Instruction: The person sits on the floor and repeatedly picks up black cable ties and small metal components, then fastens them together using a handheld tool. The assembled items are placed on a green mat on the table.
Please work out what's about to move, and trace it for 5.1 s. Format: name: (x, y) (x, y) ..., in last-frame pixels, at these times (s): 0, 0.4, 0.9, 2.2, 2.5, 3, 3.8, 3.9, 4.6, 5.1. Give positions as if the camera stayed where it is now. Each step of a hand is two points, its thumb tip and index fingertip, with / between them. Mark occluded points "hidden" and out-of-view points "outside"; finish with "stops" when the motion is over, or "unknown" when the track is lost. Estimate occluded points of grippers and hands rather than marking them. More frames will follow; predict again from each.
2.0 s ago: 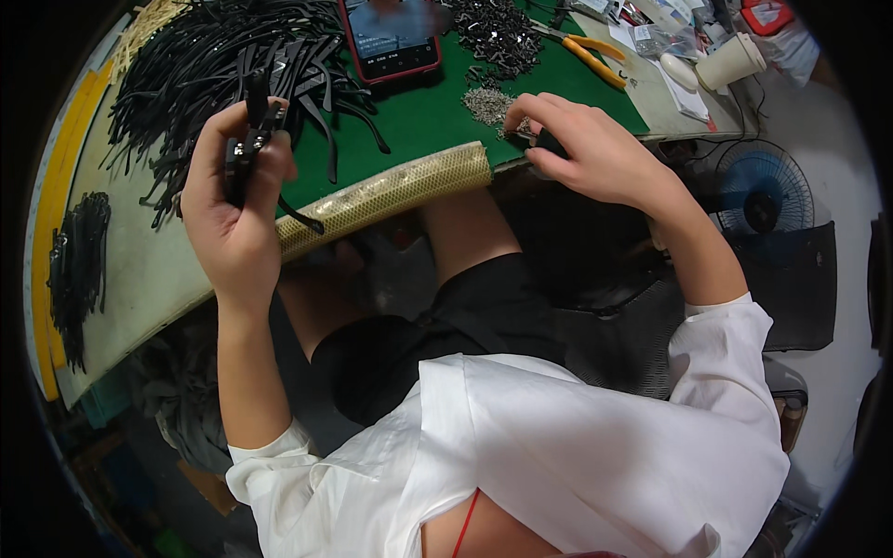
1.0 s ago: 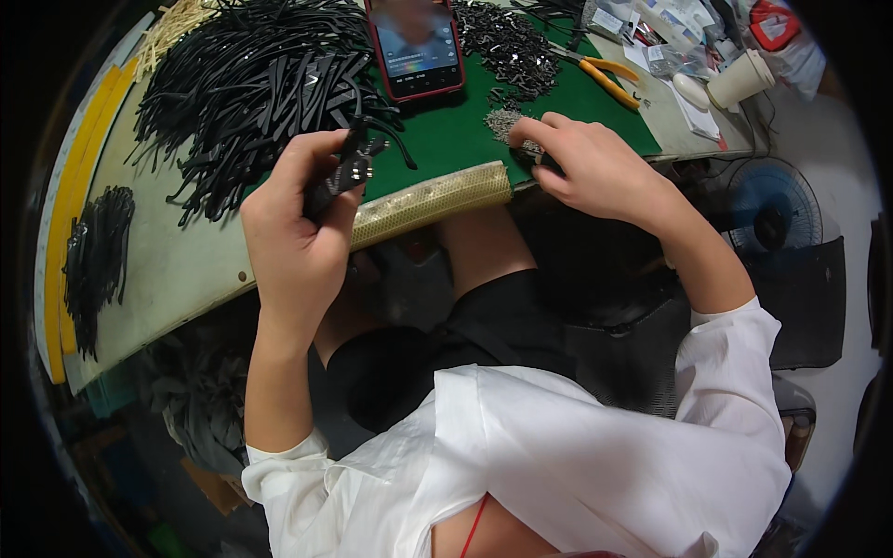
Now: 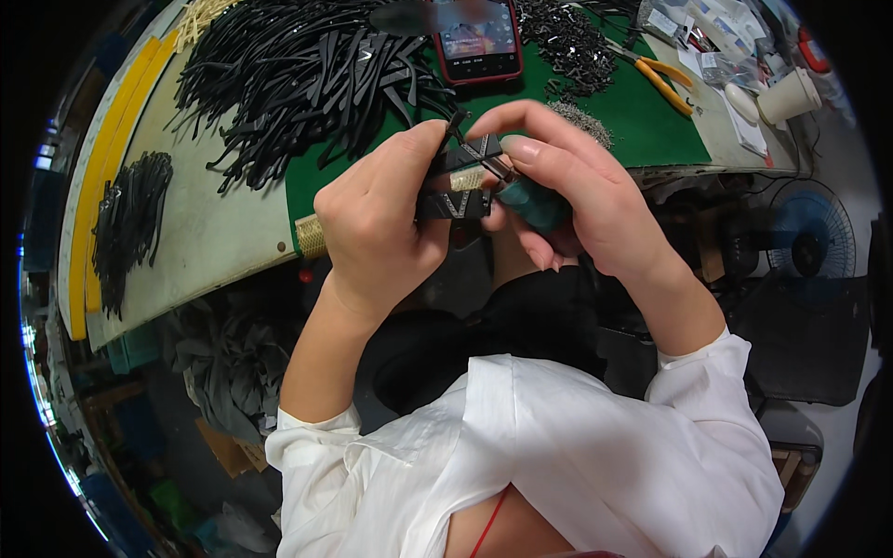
teal-handled small screwdriver: (530, 199) (509, 169) (563, 190) (602, 161) (602, 160) (604, 159) (560, 181) (540, 207) (523, 209) (532, 180)
bunch of black eyeglass temple arms: (455, 179) (449, 176) hidden (353, 128) (361, 136) (372, 139) (438, 186) (445, 190) (453, 199) (387, 62)
left hand: (427, 186)/(441, 128) (417, 182)/(433, 135) (319, 45)/(304, 44) (364, 145)/(377, 92) (362, 163)/(384, 105) (382, 152)/(390, 103) (414, 189)/(433, 126) (424, 188)/(440, 129) (432, 191)/(442, 136) (355, 77)/(355, 54)
right hand: (506, 152)/(477, 142) (483, 164)/(492, 121) (535, 195)/(542, 146) (596, 168)/(583, 144) (596, 167)/(582, 143) (596, 164)/(585, 140) (536, 179)/(507, 147) (507, 177)/(474, 141) (509, 153)/(484, 147) (497, 189)/(519, 115)

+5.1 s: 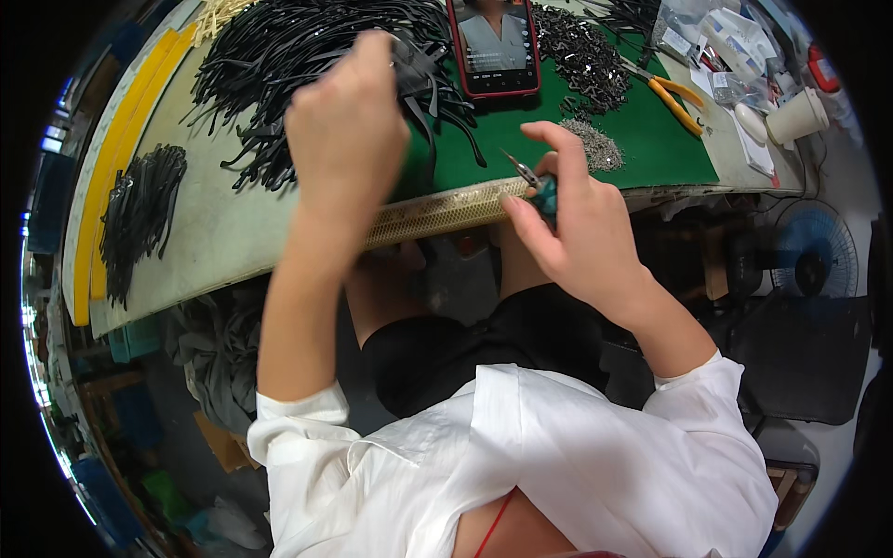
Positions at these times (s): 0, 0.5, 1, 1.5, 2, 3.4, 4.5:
teal-handled small screwdriver: (546, 195) (628, 176) (634, 168) (604, 178) (600, 172) (522, 226) (622, 186)
bunch of black eyeglass temple arms: (409, 73) (329, 80) (287, 116) (332, 72) (329, 77) (459, 217) (307, 113)
left hand: (376, 86)/(378, 63) (336, 88)/(318, 82) (300, 121)/(286, 109) (339, 75)/(321, 65) (320, 85)/(307, 74) (437, 212)/(450, 157) (331, 124)/(332, 87)
right hand: (511, 203)/(535, 132) (598, 176)/(611, 128) (613, 168)/(621, 134) (598, 190)/(589, 165) (593, 179)/(581, 155) (508, 187)/(498, 173) (618, 198)/(606, 170)

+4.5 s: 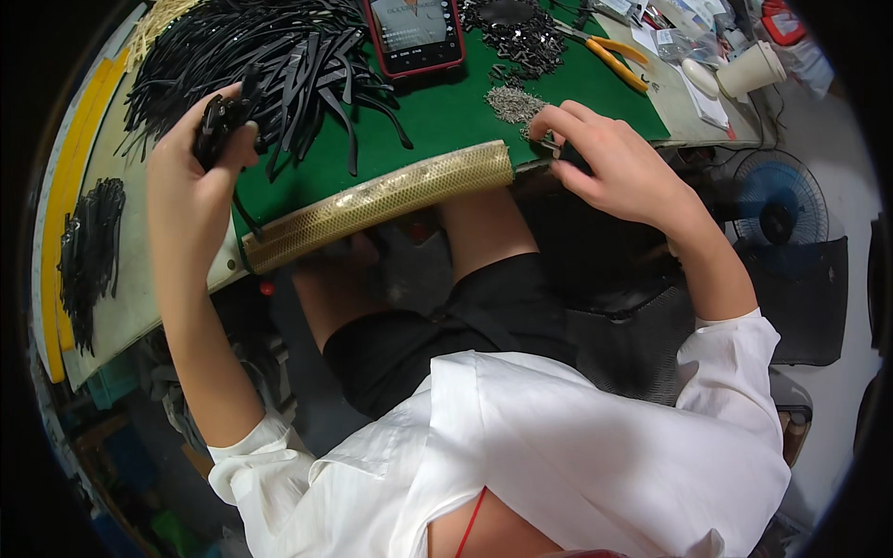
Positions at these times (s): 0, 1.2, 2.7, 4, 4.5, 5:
teal-handled small screwdriver: (565, 151) (481, 210) (571, 137) (543, 140) (475, 208) (453, 169)
bunch of black eyeglass temple arms: (225, 123) (375, 195) (286, 69) (350, 193) (383, 199) (393, 178)
left hand: (249, 129)/(247, 91) (358, 187)/(366, 131) (284, 85)/(257, 82) (345, 186)/(348, 128) (359, 190)/(369, 137) (359, 189)/(362, 154)
right hand: (562, 164)/(546, 136) (451, 179)/(404, 141) (551, 142)/(548, 105) (507, 164)/(482, 128) (441, 166)/(401, 150) (424, 170)/(431, 120)

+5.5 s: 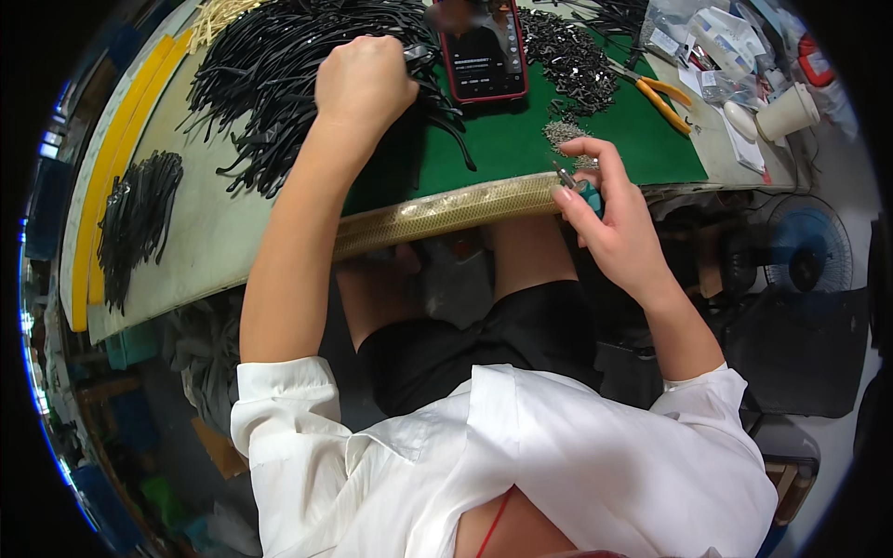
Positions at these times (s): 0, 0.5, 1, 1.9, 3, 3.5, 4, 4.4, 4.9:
teal-handled small screwdriver: (587, 197) (615, 177) (612, 175) (575, 186) (511, 206) (566, 208) (610, 177) (608, 178) (602, 174)
bunch of black eyeglass temple arms: (416, 59) (298, 48) (340, 133) (431, 194) (453, 211) (359, 53) (279, 58) (367, 150) (373, 153)
left hand: (394, 76)/(381, 70) (329, 53)/(321, 58) (377, 146)/(376, 114) (429, 194)/(444, 143) (429, 211)/(447, 161) (348, 71)/(328, 61) (312, 65)/(303, 53) (408, 167)/(407, 127) (419, 161)/(406, 115)
right hand: (558, 192)/(569, 155) (606, 186)/(595, 159) (607, 186)/(593, 160) (551, 202)/(521, 165) (483, 219)/(502, 160) (533, 213)/(551, 152) (603, 191)/(590, 163) (604, 190)/(592, 166) (597, 181)/(584, 156)

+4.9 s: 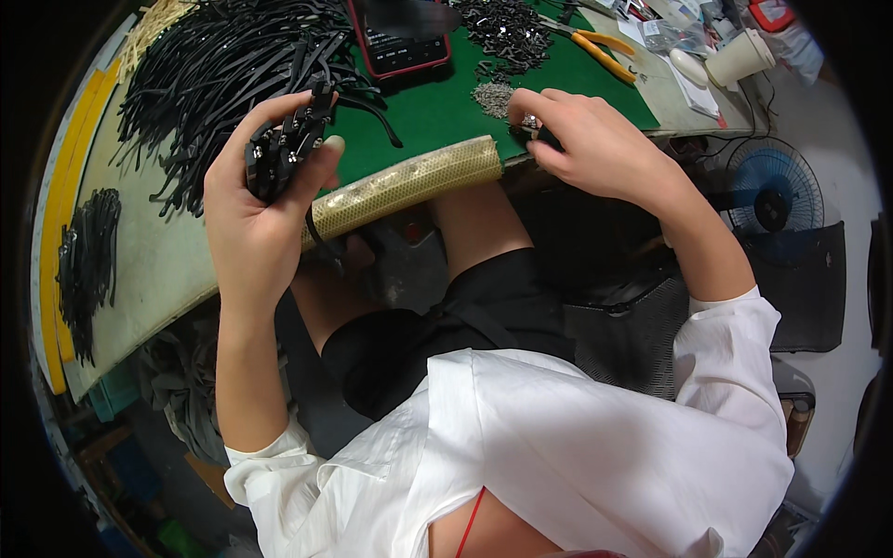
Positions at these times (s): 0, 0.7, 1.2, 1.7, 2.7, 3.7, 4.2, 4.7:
teal-handled small screwdriver: (544, 134) (492, 213) (456, 202) (495, 170) (553, 136) (539, 130) (478, 210) (470, 207)
bunch of black eyeglass temple arms: (286, 148) (367, 203) (387, 209) (291, 37) (246, 95) (297, 149) (353, 207) (370, 211)
left hand: (336, 147)/(317, 101) (371, 183)/(371, 127) (356, 199)/(377, 136) (288, 51)/(266, 49) (295, 94)/(283, 69) (355, 145)/(336, 115) (357, 165)/(353, 123) (395, 185)/(365, 130)
right hand: (539, 141)/(522, 117) (453, 184)/(408, 150) (443, 165)/(435, 137) (463, 183)/(470, 122) (549, 147)/(530, 122) (522, 144)/(492, 114) (445, 174)/(392, 141) (441, 164)/(403, 148)

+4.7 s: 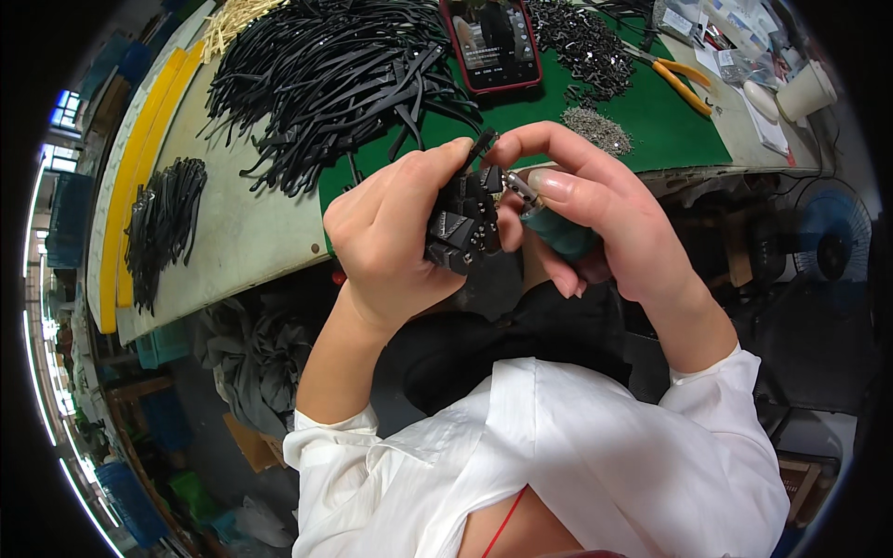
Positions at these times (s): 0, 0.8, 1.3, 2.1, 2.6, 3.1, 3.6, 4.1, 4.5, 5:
teal-handled small screwdriver: (554, 225) (564, 154) (641, 160) (634, 166) (631, 171) (622, 166) (557, 225) (549, 223) (529, 185) (601, 186)
bunch of black eyeglass temple arms: (465, 216) (498, 78) (400, 49) (299, 62) (310, 86) (356, 134) (450, 209) (463, 216) (451, 163) (412, 46)
left hand: (488, 196)/(467, 144) (465, 86)/(464, 51) (385, 70)/(376, 62) (334, 79)/(339, 64) (351, 84)/(351, 62) (419, 135)/(396, 93) (452, 184)/(451, 139) (476, 199)/(459, 151) (430, 170)/(433, 124) (387, 61)/(386, 57)
right hand: (533, 183)/(499, 164) (535, 159)/(549, 106) (622, 163)/(614, 137) (628, 185)/(612, 153) (627, 187)/(606, 157) (624, 183)/(599, 153) (532, 196)/(486, 159) (526, 177)/(502, 166) (500, 190)/(504, 142) (574, 193)/(571, 158)

